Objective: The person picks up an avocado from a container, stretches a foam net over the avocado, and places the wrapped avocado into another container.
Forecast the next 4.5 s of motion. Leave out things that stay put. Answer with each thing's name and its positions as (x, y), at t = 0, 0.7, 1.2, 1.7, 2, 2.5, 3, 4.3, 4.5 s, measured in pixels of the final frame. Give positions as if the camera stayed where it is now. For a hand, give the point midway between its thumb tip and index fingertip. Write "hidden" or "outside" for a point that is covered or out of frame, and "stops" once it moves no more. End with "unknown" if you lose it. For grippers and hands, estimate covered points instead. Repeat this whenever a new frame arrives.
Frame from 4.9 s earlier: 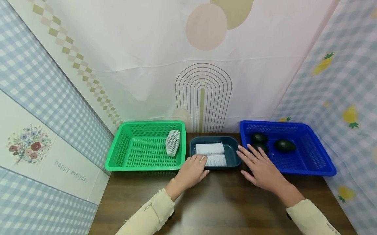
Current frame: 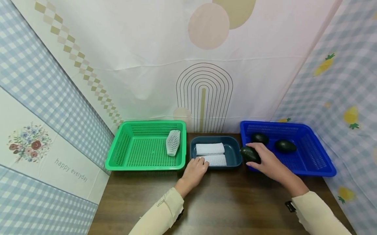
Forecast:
dark green avocado: (250, 155) (236, 177) (233, 187) stops
right hand: (248, 154) (233, 176) (232, 185) (233, 186) (232, 185) (231, 185) (231, 182) (227, 160) (226, 159)

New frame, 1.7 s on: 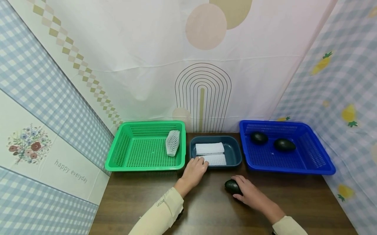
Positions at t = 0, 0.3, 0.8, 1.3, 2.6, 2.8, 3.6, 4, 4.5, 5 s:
white foam net sleeve: (210, 148) (210, 148) (210, 148) (210, 148) (210, 148) (210, 148) (213, 148) (213, 144) (215, 141) (219, 145)
left hand: (206, 164) (206, 165) (205, 165) (205, 165) (208, 166) (209, 162) (208, 147) (207, 145) (207, 142) (212, 144)
right hand: (233, 186) (232, 185) (231, 185) (231, 182) (226, 159) (226, 158) (224, 160) (225, 156) (232, 148) (232, 147)

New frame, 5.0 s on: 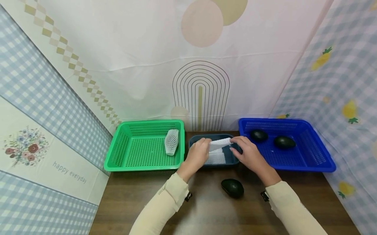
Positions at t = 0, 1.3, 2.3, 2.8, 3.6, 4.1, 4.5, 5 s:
white foam net sleeve: (218, 144) (224, 151) (222, 159) (221, 157) (220, 157) (219, 156) (216, 155) (213, 154)
left hand: (211, 143) (223, 148) (223, 148) (221, 146) (222, 151) (221, 156) (215, 156) (212, 156)
right hand: (231, 145) (228, 155) (228, 157) (229, 156) (229, 157) (227, 157) (232, 163) (231, 181)

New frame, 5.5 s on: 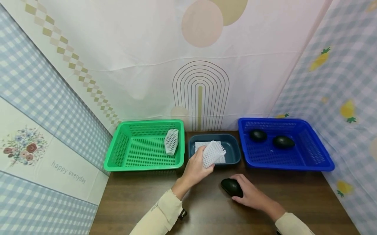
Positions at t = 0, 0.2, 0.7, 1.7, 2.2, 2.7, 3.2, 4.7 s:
dark green avocado: (232, 187) (233, 187) (236, 173) (237, 153) (232, 156) (229, 157) (223, 161) (221, 160)
white foam net sleeve: (213, 153) (213, 153) (213, 153) (217, 157) (220, 158) (220, 159) stops
left hand: (212, 155) (212, 155) (213, 155) (215, 158) (217, 158) (219, 158) stops
right hand: (232, 186) (233, 186) (236, 172) (239, 152) (234, 156) (232, 158) (228, 160) (229, 160)

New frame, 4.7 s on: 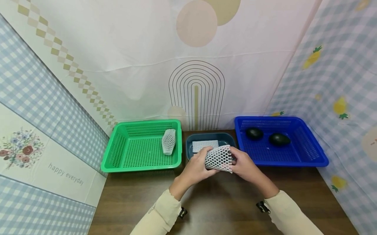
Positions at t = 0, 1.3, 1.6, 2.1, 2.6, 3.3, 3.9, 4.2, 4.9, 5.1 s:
dark green avocado: (218, 159) (172, 138) (164, 133) (156, 133) (156, 135) (156, 139) stops
white foam net sleeve: (219, 159) (173, 136) (164, 132) (156, 131) (156, 134) (157, 138) stops
left hand: (217, 158) (174, 137) (165, 132) (156, 129) (155, 132) (156, 136) (156, 131) (163, 129) (191, 145) (198, 152)
right hand: (226, 159) (193, 166) (183, 171) (181, 173) (182, 174) (181, 174) (189, 169) (199, 165) (235, 152) (243, 146)

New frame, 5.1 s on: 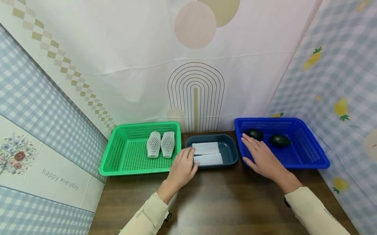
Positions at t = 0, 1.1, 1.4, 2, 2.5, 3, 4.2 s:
dark green avocado: (280, 141) (280, 141) (275, 139) (275, 139) (273, 142) (272, 139) (240, 170)
left hand: (197, 155) (200, 166) stops
right hand: (243, 149) (270, 138) (273, 138) (277, 139) (276, 142) (274, 140) (239, 169)

